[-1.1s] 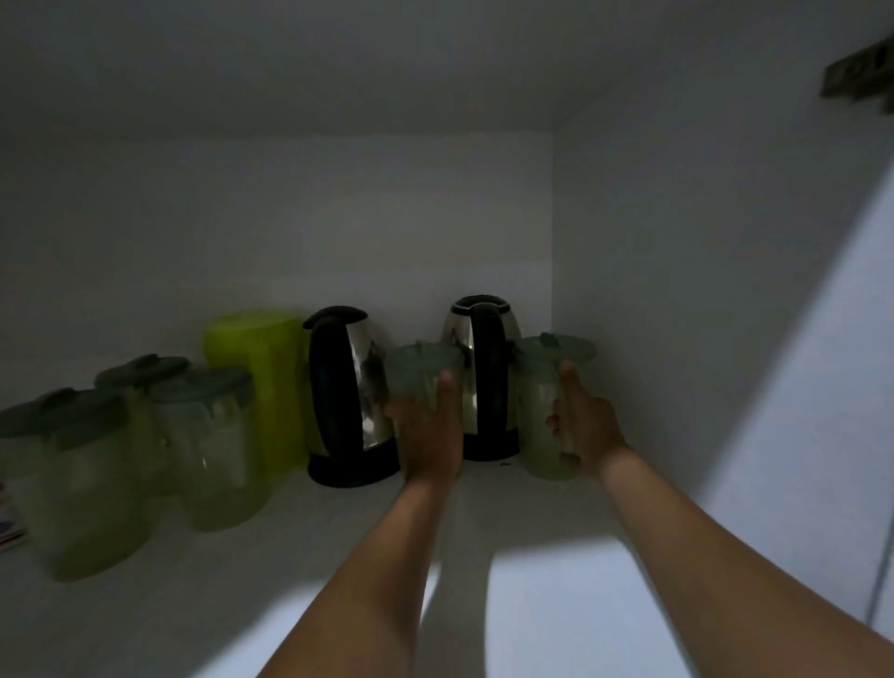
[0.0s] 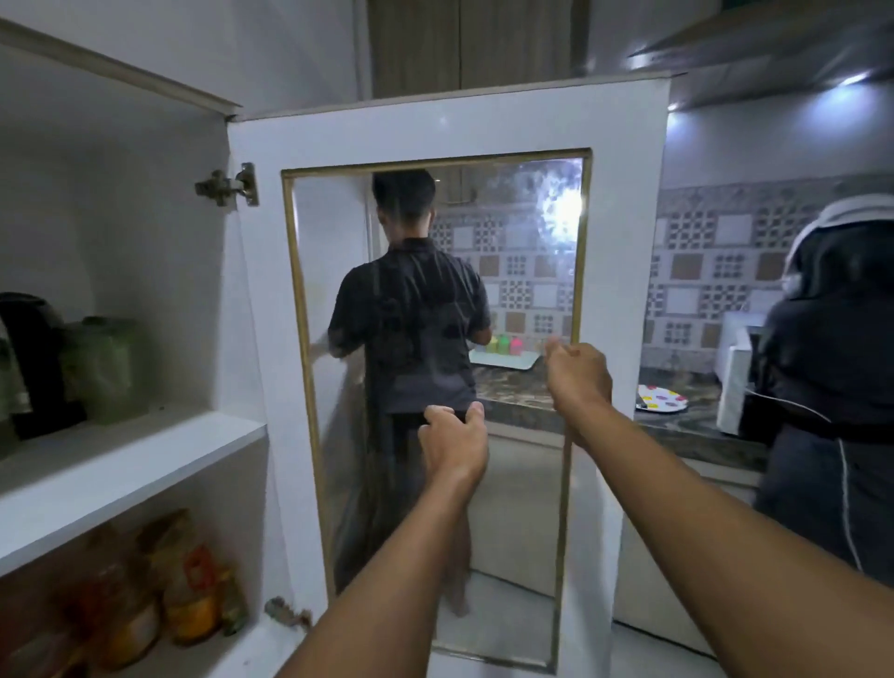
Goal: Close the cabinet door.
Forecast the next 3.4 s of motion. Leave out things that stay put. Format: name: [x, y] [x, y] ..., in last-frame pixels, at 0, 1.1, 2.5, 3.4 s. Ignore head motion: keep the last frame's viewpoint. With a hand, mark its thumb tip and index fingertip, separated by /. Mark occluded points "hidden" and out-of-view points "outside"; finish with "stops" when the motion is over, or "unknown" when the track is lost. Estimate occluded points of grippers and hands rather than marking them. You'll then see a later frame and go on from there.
wood-framed glass cabinet door: [440, 405] [534, 481] outside outside
left hand: [472, 401]/[451, 415] [665, 455]/[561, 392] unknown
right hand: [554, 333]/[544, 356] [619, 261]/[626, 271] outside outside

